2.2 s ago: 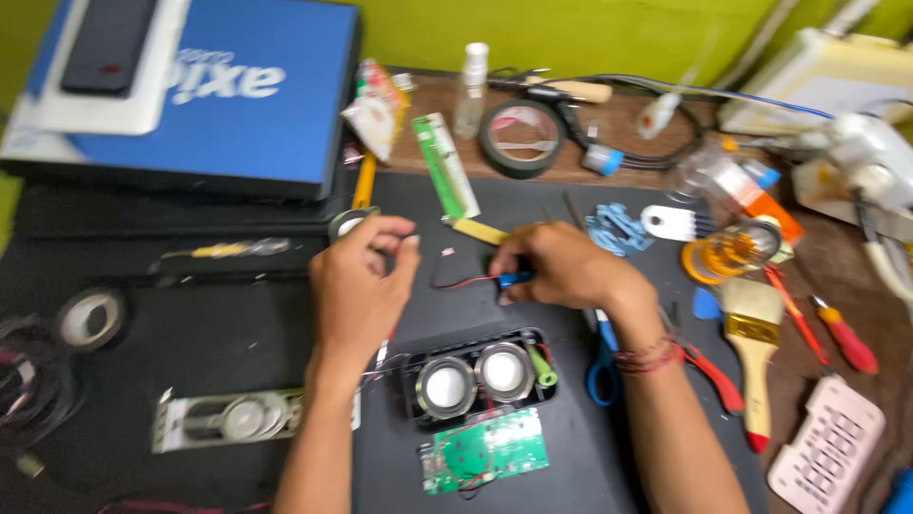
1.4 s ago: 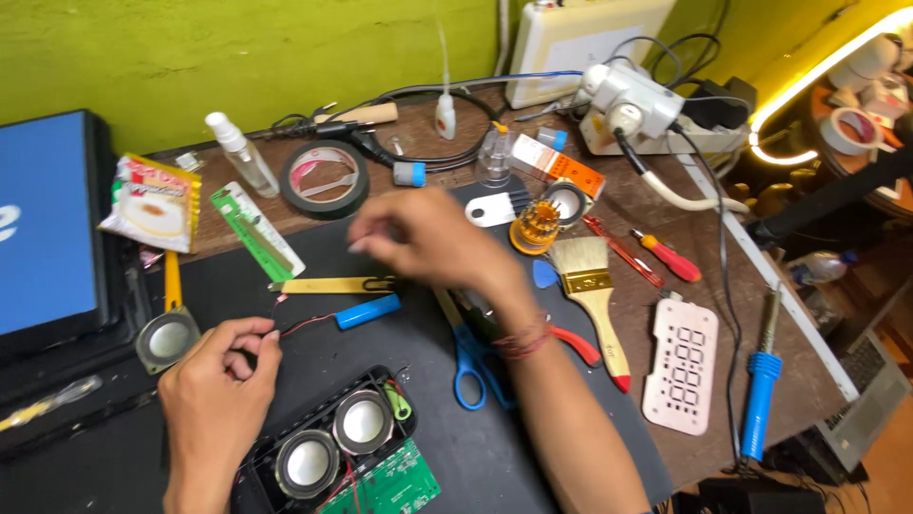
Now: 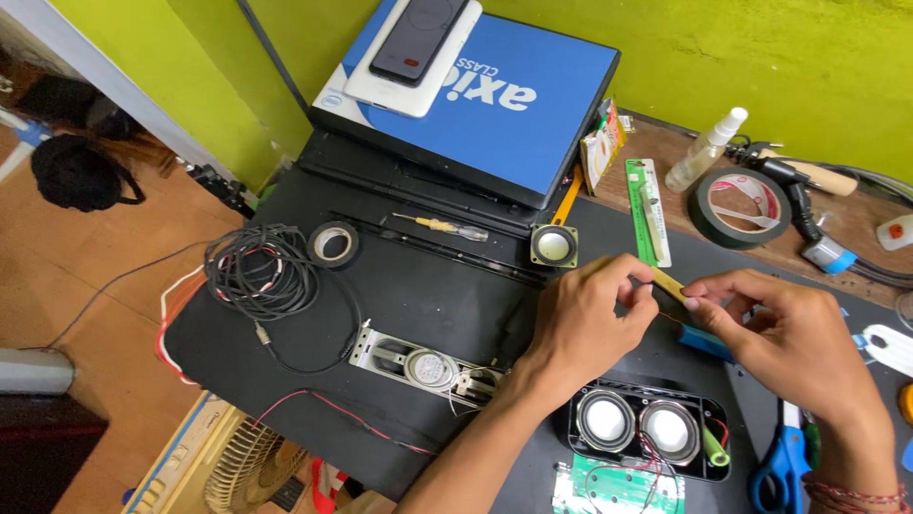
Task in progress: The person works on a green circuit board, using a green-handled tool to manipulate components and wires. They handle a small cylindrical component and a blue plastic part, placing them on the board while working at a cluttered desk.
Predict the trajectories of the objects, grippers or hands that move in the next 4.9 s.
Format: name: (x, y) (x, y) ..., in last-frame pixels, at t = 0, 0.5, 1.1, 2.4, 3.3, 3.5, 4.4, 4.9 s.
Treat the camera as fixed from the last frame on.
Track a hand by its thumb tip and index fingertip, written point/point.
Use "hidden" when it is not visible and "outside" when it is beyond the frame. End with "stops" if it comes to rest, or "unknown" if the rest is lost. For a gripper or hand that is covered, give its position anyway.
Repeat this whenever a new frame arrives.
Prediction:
red-handled pliers: outside outside (863, 465) (869, 507) (829, 503) stops
left hand: (644, 295)/(642, 283) (673, 325)/(685, 321) (653, 316)/(660, 306) (661, 352)/(664, 345) (654, 370)/(661, 364) (653, 365)/(660, 359) (641, 354)/(651, 348) (644, 354)/(654, 348)
right hand: (702, 311)/(699, 303) (891, 332)/(904, 314) (878, 467)/(904, 450) (890, 509)/outside outside outside outside outside

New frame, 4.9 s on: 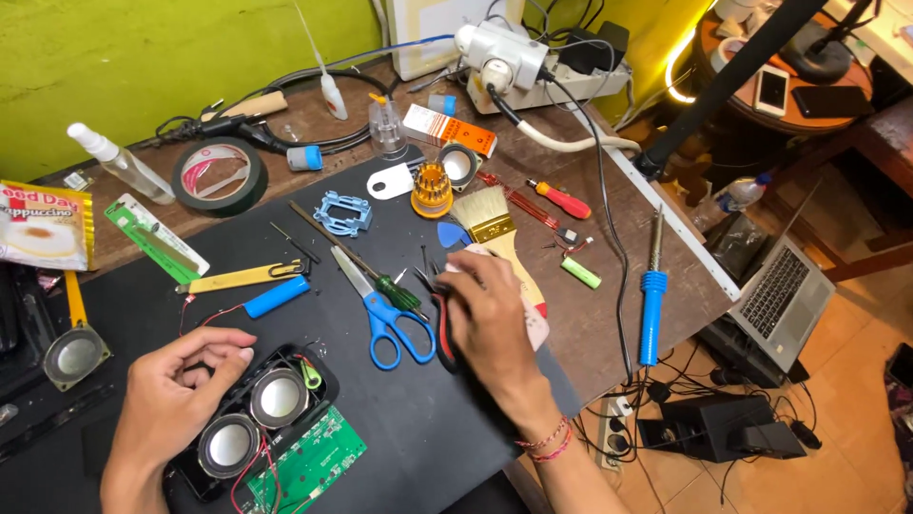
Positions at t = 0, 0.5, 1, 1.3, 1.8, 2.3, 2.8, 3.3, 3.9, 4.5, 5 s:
green battery with wire lead: (581, 271) (560, 262) (540, 254) (368, 272) (208, 325) (164, 329) (201, 304) (351, 212) (352, 215) (249, 280) (234, 291)
green battery with wire lead: (310, 374) (310, 374) (310, 374) (310, 374) (310, 374) (310, 374) (310, 374) (310, 374) (310, 374) (310, 374) (276, 373)
pale pink digit display panel: (514, 303) (461, 347) stops
left hand: (244, 363)/(249, 348) (238, 364)/(243, 346) (243, 361)/(247, 343) (256, 351)/(259, 333) (207, 346)/(215, 329) (128, 355)/(149, 348) (139, 355)/(140, 329) (177, 358)/(181, 340) (182, 356)/(182, 337) (171, 389)/(176, 372) (269, 420)/(262, 403)
right hand: (443, 295)/(438, 278) (559, 276)/(559, 250) (542, 269)/(533, 245) (388, 283)/(374, 254) (239, 312)/(193, 290) (205, 318)/(161, 310) (204, 299)/(186, 295) (334, 198)/(330, 186) (336, 199)/(318, 197) (250, 287)/(241, 298) (257, 300)/(230, 316)

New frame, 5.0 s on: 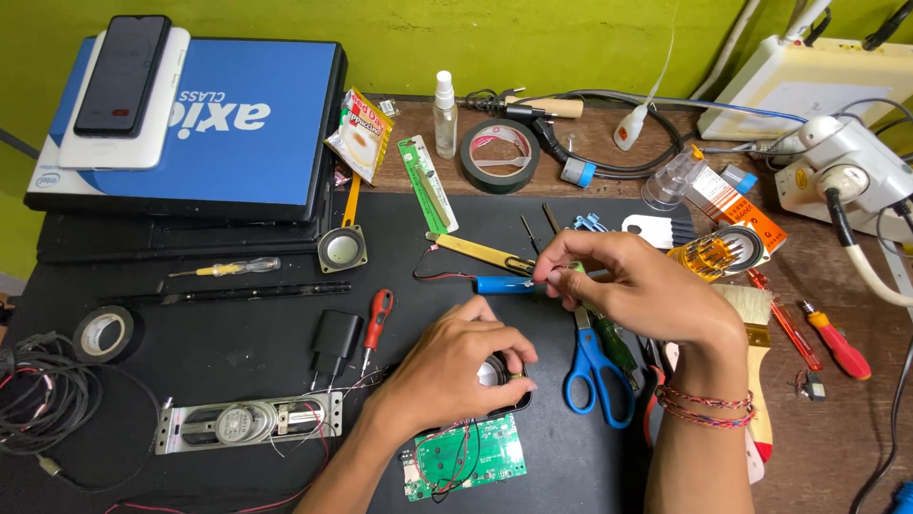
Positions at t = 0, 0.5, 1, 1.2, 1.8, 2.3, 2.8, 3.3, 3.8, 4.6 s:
green circuit board: (464, 457) (464, 457) (464, 457) (464, 457) (484, 441) (484, 440) (501, 450) (539, 419) (531, 331) (484, 317)
green battery with wire lead: (578, 271) (564, 276) (525, 295) (520, 309) (553, 453) (573, 480) (593, 461) (623, 402) (580, 281) (545, 252)
green battery with wire lead: (514, 347) (503, 326) (472, 301) (470, 295) (478, 285) stops
left hand: (522, 386)/(526, 369) (497, 315)/(498, 300) (442, 286)/(444, 278) (430, 313)/(436, 307) (466, 509)/(453, 458) (452, 492)/(448, 455) (454, 486)/(464, 473) (463, 506)/(473, 457) (509, 351)/(507, 340) (467, 317)/(469, 288)
right hand: (573, 284)/(544, 285) (541, 274)/(527, 293) (506, 303)/(494, 315) (503, 322)/(489, 326) (530, 462)/(513, 462) (543, 488)/(525, 474) (548, 470)/(545, 445) (575, 397)/(570, 387) (535, 296)/(529, 281) (507, 267)/(501, 254)

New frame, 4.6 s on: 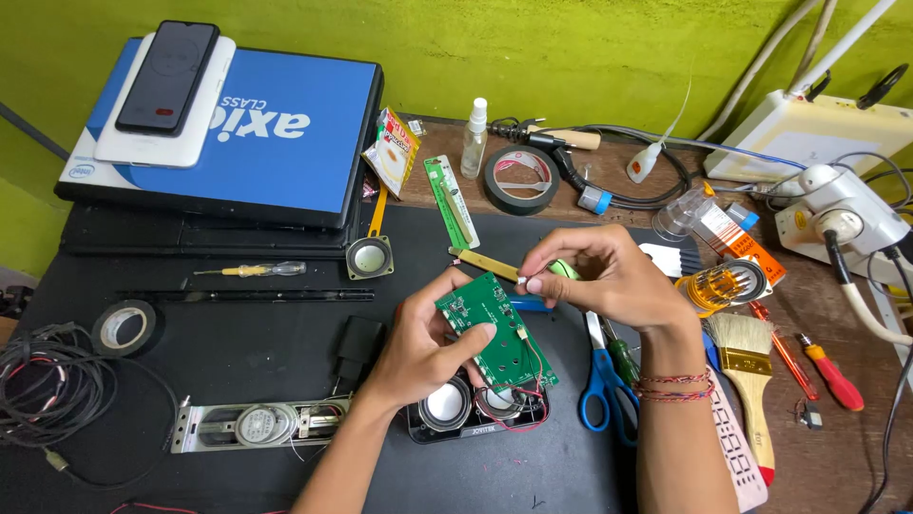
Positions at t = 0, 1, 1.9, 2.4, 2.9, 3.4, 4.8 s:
green circuit board: (495, 333) (493, 318) (501, 283) (476, 335) (472, 332) (440, 312) (470, 310)
black twin-speaker housing: (475, 401) (475, 401) (501, 358) stops
green battery with wire lead: (565, 271) (551, 274) (580, 261) (553, 277) (524, 294) (491, 313) hidden
left hand: (486, 330)/(489, 303) (478, 340)/(475, 310) (482, 340)/(485, 322) (472, 310)/(483, 300) (459, 323)/(479, 288) (421, 311)/(463, 269) (455, 349)/(437, 235)
right hand: (528, 284)/(524, 271) (515, 308)/(506, 303) (525, 269)/(516, 266) (483, 298)/(491, 309) (471, 282)/(466, 287) (449, 334)/(440, 332) (503, 353)/(488, 337)

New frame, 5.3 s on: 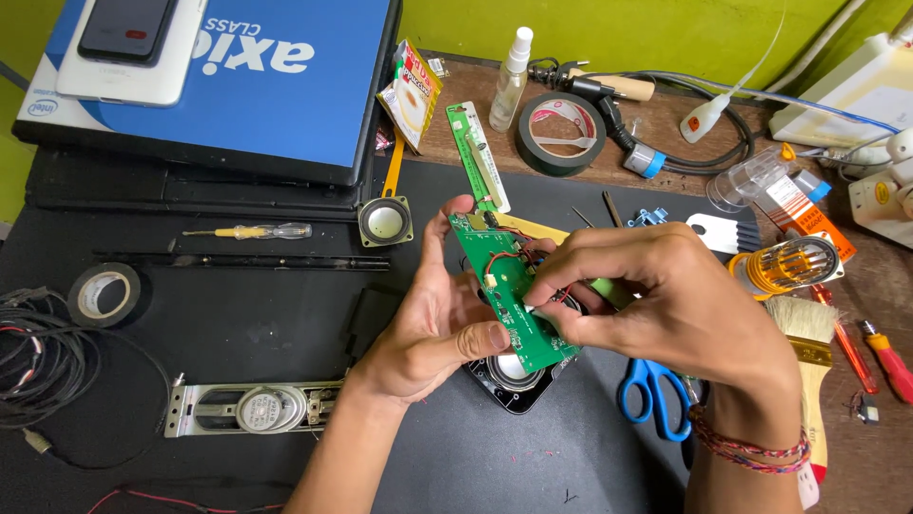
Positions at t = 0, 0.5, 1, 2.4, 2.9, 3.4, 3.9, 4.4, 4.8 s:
green circuit board: (511, 293) (511, 293) (513, 294) (506, 291) (505, 292) (500, 289) (495, 281) (486, 278) (507, 284)
green battery with wire lead: (605, 288) (606, 297) (608, 295) (603, 296) (602, 297) (602, 301) (581, 301) (581, 283) (628, 270)
left hand: (506, 346)/(469, 196) (513, 349)/(474, 201) (518, 348)/(471, 205) (514, 342)/(464, 202) (509, 338)/(463, 202) (511, 341)/(456, 200) (504, 332)/(450, 197) (499, 327)/(440, 200) (502, 329)/(462, 201)
right hand: (551, 328)/(542, 308) (563, 345)/(547, 328) (558, 343)/(560, 332) (558, 341)/(563, 333) (561, 343)/(559, 331) (560, 345)/(545, 331) (545, 322)/(540, 316) (553, 303)/(546, 286) (578, 288)/(591, 255)

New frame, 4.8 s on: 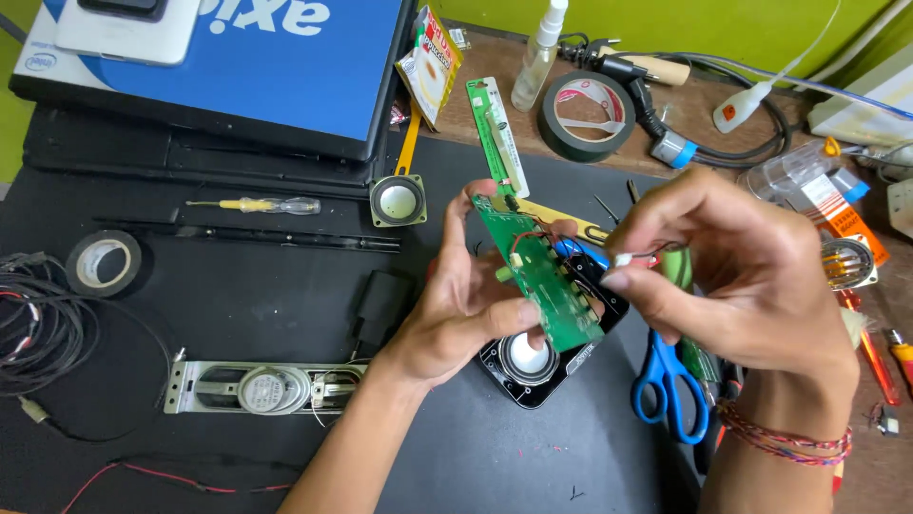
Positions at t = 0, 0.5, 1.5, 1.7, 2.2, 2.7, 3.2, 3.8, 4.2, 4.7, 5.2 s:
green circuit board: (538, 274) (552, 289) (548, 291) (545, 290) (539, 280) (543, 280) (537, 269) stops
green battery with wire lead: (676, 267) (654, 283) (674, 331) (673, 328) (673, 324) (671, 308) (654, 274) (640, 284) (636, 283) (631, 283) (627, 285)
left hand: (530, 322)/(493, 180) (541, 345)/(503, 178) (547, 349)/(505, 182) (548, 349)/(506, 185) (545, 341)/(504, 182) (536, 329)/(499, 175) (525, 314)/(488, 168) (541, 325)/(491, 174) stops
right hand: (616, 283)/(636, 248) (595, 319)/(596, 311) (612, 373)/(580, 356) (610, 373)/(574, 348) (600, 361)/(572, 345) (608, 334)/(579, 325) (587, 302)/(592, 298) (596, 310)/(574, 299) (591, 318)/(584, 308) (590, 329)/(584, 305) (588, 329)/(584, 312)

